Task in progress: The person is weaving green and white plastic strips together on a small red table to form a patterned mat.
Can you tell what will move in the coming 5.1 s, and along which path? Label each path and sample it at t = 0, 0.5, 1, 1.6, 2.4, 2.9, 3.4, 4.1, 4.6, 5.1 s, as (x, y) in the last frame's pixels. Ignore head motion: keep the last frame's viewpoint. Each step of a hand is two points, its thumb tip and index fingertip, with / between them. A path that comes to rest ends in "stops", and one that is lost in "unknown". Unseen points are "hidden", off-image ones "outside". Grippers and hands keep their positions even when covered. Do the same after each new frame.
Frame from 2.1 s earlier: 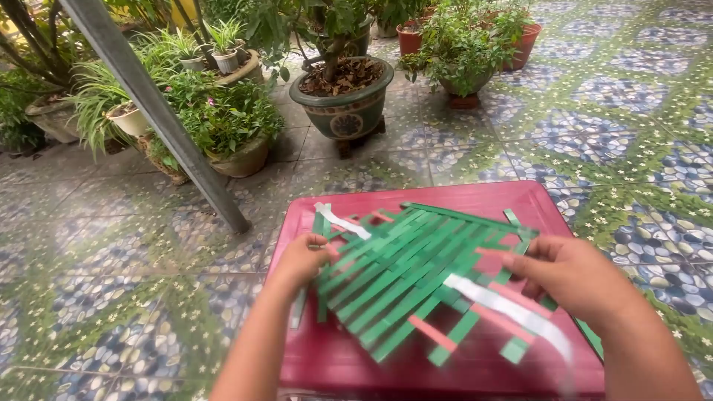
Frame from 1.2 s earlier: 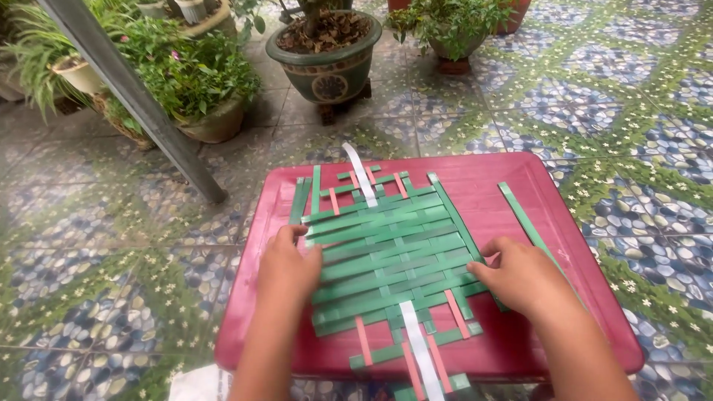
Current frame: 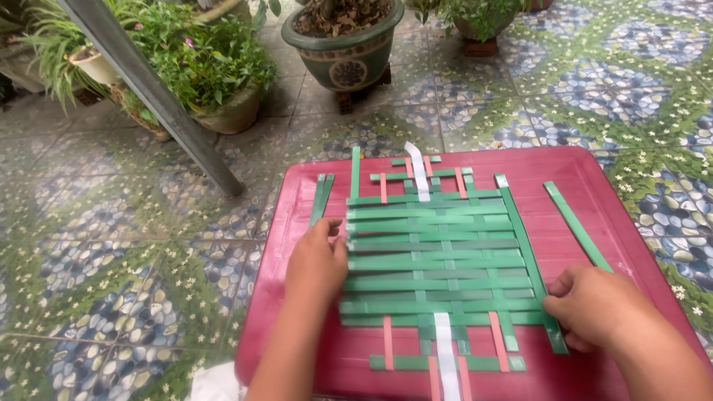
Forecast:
woven green, pink and white strip mat: (432, 256) (450, 265) (458, 266) (447, 273) (447, 273) (447, 273) (449, 276) (450, 274) (451, 273) (454, 280)
green plastic strip: (354, 187) (361, 217) (366, 205) (332, 288) (358, 374) outside outside outside outside outside
left hand: (340, 239)/(340, 226) (337, 188)/(338, 189) (348, 179)/(338, 188) (339, 259)/(331, 236) (398, 284)/(383, 283) (359, 342)/(363, 322) (362, 341)/(359, 334) (358, 335)/(361, 333) (357, 337)/(365, 328) (357, 348)/(353, 331)
right hand: (560, 306)/(554, 305) (551, 299)/(569, 296) (561, 302)/(575, 300) (487, 286)/(485, 289) (398, 329)/(400, 346) outside unknown

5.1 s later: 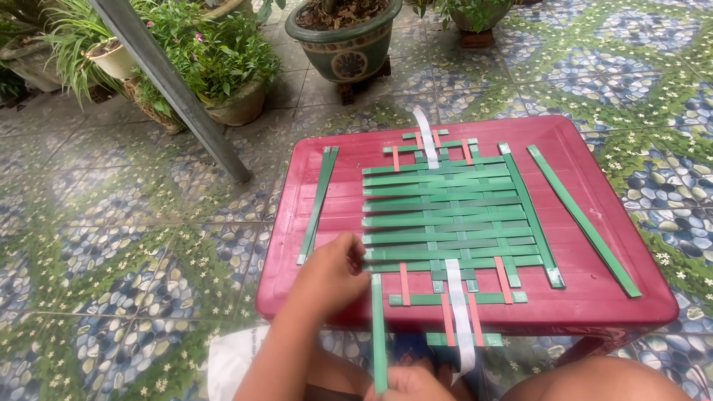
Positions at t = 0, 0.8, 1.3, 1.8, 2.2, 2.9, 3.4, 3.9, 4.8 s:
left hand: (363, 275)/(359, 263) (362, 271)/(370, 262) (367, 268)/(368, 261) (363, 260)/(364, 266) (358, 266)/(360, 272) (362, 264)/(361, 268) (386, 267)/(364, 264) (400, 275)/(361, 255) (358, 265)/(365, 268)
right hand: (364, 396)/outside (373, 383)/(363, 385) (375, 384)/(367, 386) (382, 384)/(372, 388) (376, 382)/(366, 374) (375, 381)/(363, 378) (371, 380)/(367, 386) (410, 365)/(398, 345) (399, 364)/(378, 316)

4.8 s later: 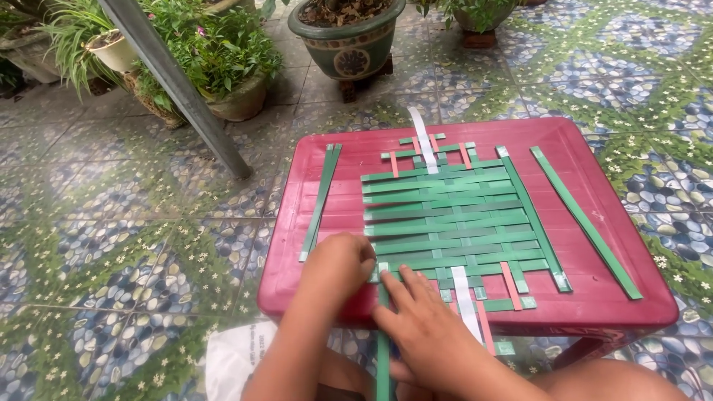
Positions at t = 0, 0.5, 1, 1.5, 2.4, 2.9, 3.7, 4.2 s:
right hand: (403, 361)/(383, 313) (402, 361)/(384, 309) (400, 362)/(384, 309) (400, 362)/(385, 308) (402, 362)/(386, 311) (401, 361)/(387, 316) (382, 396)/(381, 301) (371, 396)/(380, 293)

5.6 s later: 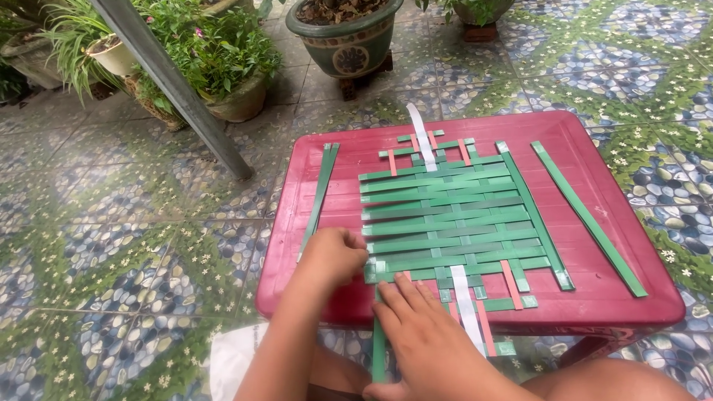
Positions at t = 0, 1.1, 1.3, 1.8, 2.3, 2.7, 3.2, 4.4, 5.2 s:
green plastic strip: (379, 335) (379, 334) (379, 334) (380, 333) (381, 333) (381, 326) (381, 322) (387, 320) (387, 320)
left hand: (353, 257)/(363, 256) (360, 251)/(360, 245) (364, 253)/(353, 243) (365, 260)/(351, 243) (370, 258)/(366, 241) (371, 263)/(372, 249) (370, 265)/(373, 250) (358, 247)/(363, 249) (363, 252)/(366, 247)
right hand: (366, 396)/(375, 303) (369, 386)/(373, 305) (371, 387)/(373, 304) (372, 391)/(371, 305) (375, 383)/(372, 303) (370, 371)/(375, 295) (374, 359)/(374, 300) (409, 353)/(378, 301) (406, 359)/(378, 301)

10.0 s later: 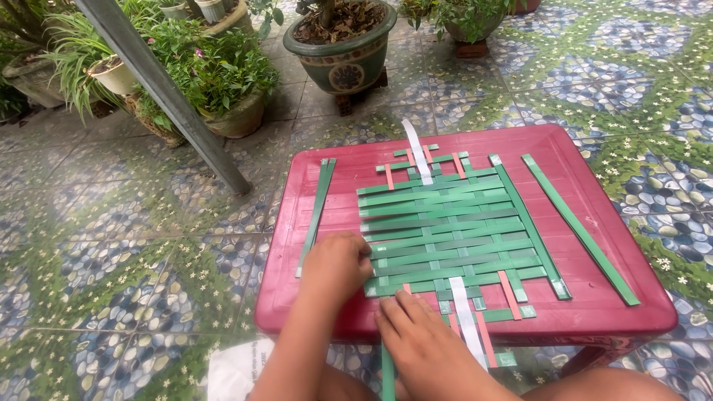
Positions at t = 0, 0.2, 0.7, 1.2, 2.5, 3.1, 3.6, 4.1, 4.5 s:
green plastic strip: (385, 322) (385, 321) (385, 318) (386, 316) (385, 313) (387, 310) stops
left hand: (360, 261)/(367, 256) (360, 260)/(367, 256) (359, 246)/(361, 243) (359, 241)/(362, 239) (360, 241)/(355, 237) (375, 244)/(377, 231) stops
right hand: (409, 369)/(378, 312) (412, 366)/(379, 311) (409, 365)/(380, 308) (408, 369)/(380, 309) (406, 363)/(383, 317) (407, 358)/(382, 309) (406, 354)/(381, 299) (408, 352)/(384, 307) (407, 361)/(383, 305)

